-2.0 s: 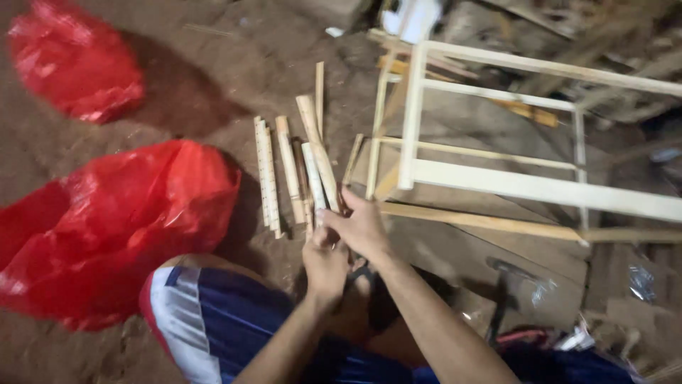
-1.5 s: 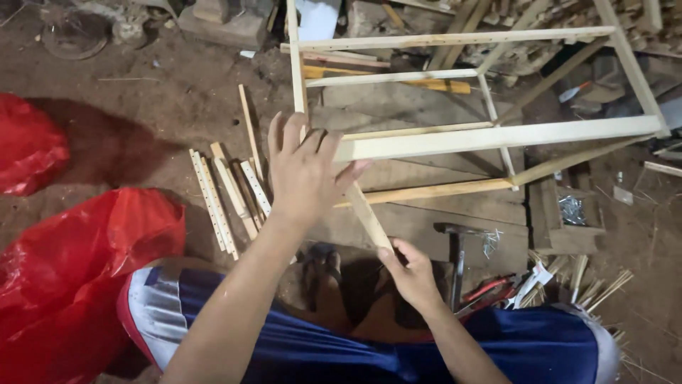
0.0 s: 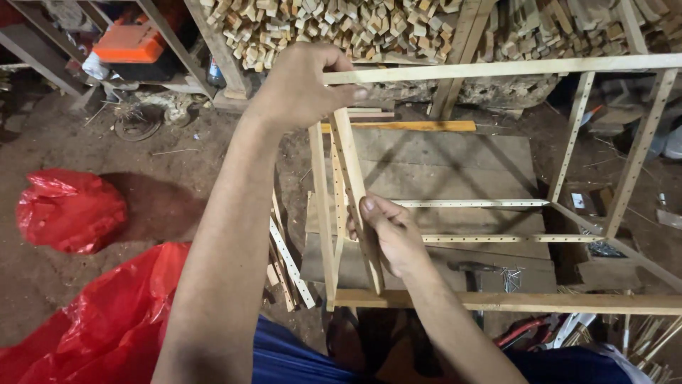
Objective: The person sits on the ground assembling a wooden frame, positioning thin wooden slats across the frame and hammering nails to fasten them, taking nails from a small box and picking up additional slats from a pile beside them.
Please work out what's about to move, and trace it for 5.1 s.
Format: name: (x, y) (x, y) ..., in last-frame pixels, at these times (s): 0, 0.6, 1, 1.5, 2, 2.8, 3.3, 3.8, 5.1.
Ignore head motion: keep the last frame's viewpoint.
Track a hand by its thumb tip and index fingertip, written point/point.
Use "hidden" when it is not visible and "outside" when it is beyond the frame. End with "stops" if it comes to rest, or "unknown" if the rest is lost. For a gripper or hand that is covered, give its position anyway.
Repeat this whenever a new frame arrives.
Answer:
wooden cage frame: (501, 187) (489, 184) (487, 183) (490, 167) (435, 148) (420, 146) (418, 149) (420, 156) (416, 152)
wide pale wooden slat: (357, 194) (346, 185) (342, 184) (439, 168) (432, 187) (437, 212) (430, 213) (430, 228) hidden
left hand: (369, 90)/(353, 90) (360, 81)/(350, 80) (370, 77)/(351, 79) (332, 136)/(342, 129) (294, 150)/(300, 150) (442, 199)/(437, 175) (427, 200)/(423, 185) (423, 212)/(421, 203) (427, 202)/(423, 184)
right hand: (363, 204)/(349, 208) (350, 192)/(339, 200) (347, 191)/(339, 179) (429, 189)/(430, 190) (418, 205)/(422, 202) (428, 211)/(431, 210) (419, 216)/(422, 210) (416, 229)/(419, 225) (509, 275)/(513, 283)

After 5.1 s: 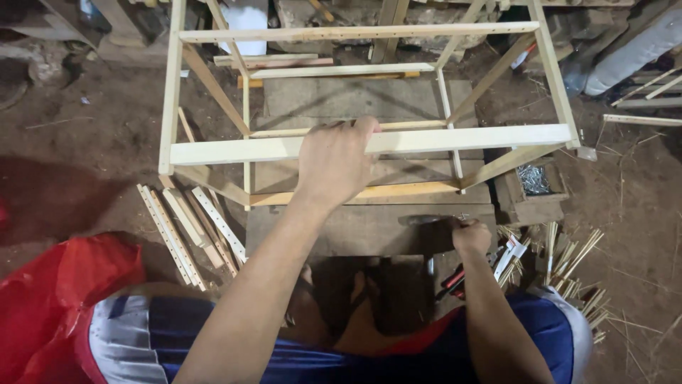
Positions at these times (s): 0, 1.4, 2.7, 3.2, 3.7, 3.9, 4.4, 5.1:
wooden cage frame: (360, 101) (366, 116) (398, 128) (387, 125) (379, 129) (384, 126) (385, 126) (393, 116)
wide pale wooden slat: hidden (375, 171) (411, 178) hidden hidden hidden hidden hidden
left hand: (376, 161)/(370, 140) (365, 157)/(370, 137) (401, 160)/(408, 145) (385, 169)/(395, 153) (384, 172)/(389, 155) (386, 171)/(394, 155) (386, 174)/(391, 157) (384, 176)/(396, 154)
right hand: (456, 220)/(460, 227) (461, 217)/(460, 218) (457, 235)/(457, 239) (422, 236)/(425, 237) (380, 231)/(383, 231) (402, 219)/(405, 221) (380, 204)/(385, 200) (370, 203)/(377, 206)

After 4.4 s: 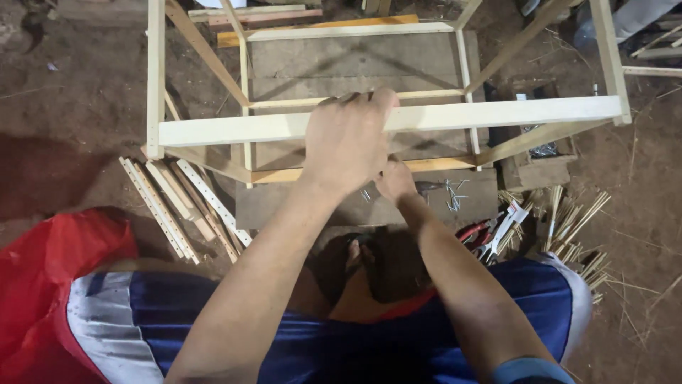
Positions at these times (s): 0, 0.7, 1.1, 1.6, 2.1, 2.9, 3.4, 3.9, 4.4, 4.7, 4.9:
wooden cage frame: (373, 80) (381, 68) (384, 63) (380, 64) (378, 67) (372, 72) (387, 67) stops
small steel nail: hidden hidden hidden hidden hidden (372, 190) (402, 166) (432, 148) (419, 143) (406, 130) (406, 129)
left hand: (375, 136)/(380, 117) (372, 138)/(386, 113) (372, 132)/(383, 112) (374, 136)/(383, 116) (373, 140)/(379, 119) (398, 126)/(402, 103) (382, 113)/(396, 85) (396, 139)/(400, 95) (392, 124)/(401, 117) (397, 137)/(399, 128) (398, 136)/(400, 132)
right hand: (376, 171)/(380, 167) (364, 170)/(372, 173) (365, 171)/(373, 171) (371, 171)/(377, 174) (367, 170)/(373, 173) (371, 190)/(377, 192) (403, 168)/(396, 167) (443, 145)/(439, 139) (444, 140)/(445, 136) (417, 139)/(416, 127) (406, 139)/(422, 131)

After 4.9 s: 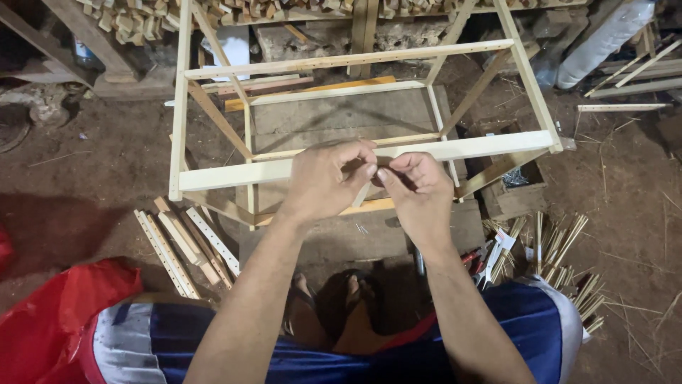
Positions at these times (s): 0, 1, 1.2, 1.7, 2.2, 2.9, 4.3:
dark metal hammer: (418, 259) (411, 267) (429, 230) (399, 162) (426, 186) (399, 153) (397, 155)
small steel nail: (376, 164) (362, 152) (365, 151) hidden hidden hidden hidden
left hand: (371, 170)/(372, 167) (362, 157)/(362, 153) (361, 152)/(363, 151) (361, 151)/(365, 147) (347, 166)/(361, 159) (340, 175)/(361, 149) (357, 183)/(351, 169)
right hand: (378, 172)/(390, 165) (399, 262)/(391, 250) (429, 237)/(436, 192) (403, 172)/(408, 127) (426, 171)/(431, 129) (404, 165)/(402, 124) (412, 170)/(409, 122)

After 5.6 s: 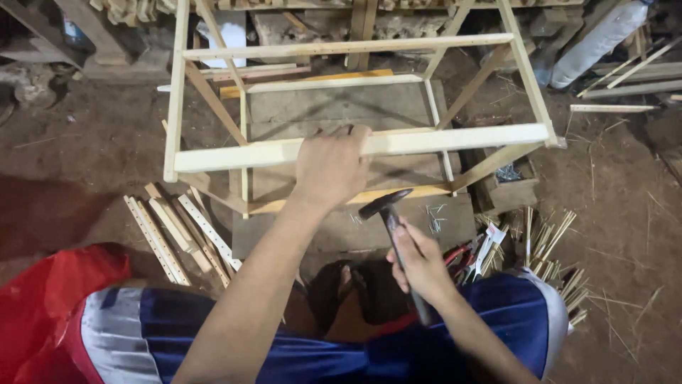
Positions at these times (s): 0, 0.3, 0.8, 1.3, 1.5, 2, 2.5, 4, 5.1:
wooden cage frame: (352, 109) (347, 107) (356, 110) (369, 119) (369, 119) (369, 119) (369, 119) (414, 115) (401, 112)
thin reddish-brown wooden slat: (200, 241) (200, 241) (200, 241) (200, 241) (200, 241) (200, 241) (198, 225) (303, 178) (243, 153)
dark metal hammer: (400, 243) (389, 235) (390, 232) stops
left hand: (365, 165)/(358, 155) (368, 158)/(360, 144) (359, 157)/(351, 145) (367, 189)/(364, 166) (308, 220)/(311, 223) (216, 260)/(216, 261) (227, 260)/(235, 259) (241, 84)/(204, 66) (195, 26)/(194, 18)
right hand: (400, 229)/(392, 216) (393, 224)/(384, 237) (355, 207)/(368, 193) (356, 197)/(359, 204) (329, 213)/(327, 201) (250, 257)/(249, 250) (231, 262)/(234, 258) (305, 222)/(304, 236) (245, 189)/(244, 209)

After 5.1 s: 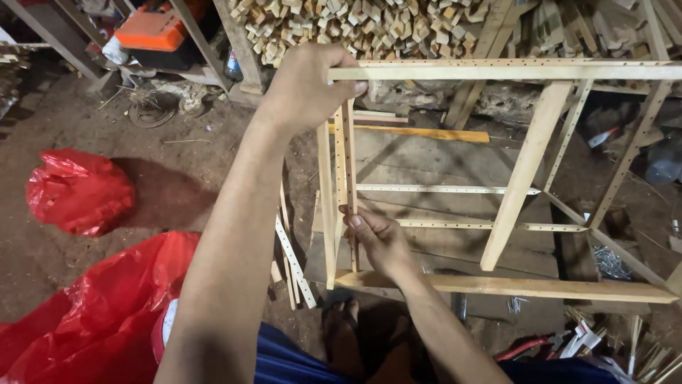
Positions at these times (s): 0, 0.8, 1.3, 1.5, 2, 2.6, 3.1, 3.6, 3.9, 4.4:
wooden cage frame: (496, 176) (505, 175) (504, 182) (502, 180) (499, 171) (503, 169) (489, 167) (483, 167) (486, 166) (476, 169)
thin reddish-brown wooden slat: (352, 187) (362, 194) (357, 192) (353, 189) (349, 182) (393, 206) (431, 219) (424, 223) (420, 226) (413, 231)
left hand: (363, 87)/(364, 81) (381, 82)/(364, 63) (375, 109)/(361, 90) (360, 99)/(363, 85) (375, 77)/(363, 76) (364, 134)/(361, 159) (370, 159)/(362, 178) (428, 210)/(417, 191) (419, 207)/(411, 192) (407, 208)/(406, 196)
right hand: (352, 220)/(344, 237) (364, 211)/(367, 186) (362, 171)/(346, 183) (360, 163)/(342, 171) (352, 215)/(347, 224) (402, 232)/(402, 220) (413, 233)/(410, 237) (404, 236)/(406, 233) (411, 237)/(406, 231) (413, 238)/(412, 236)

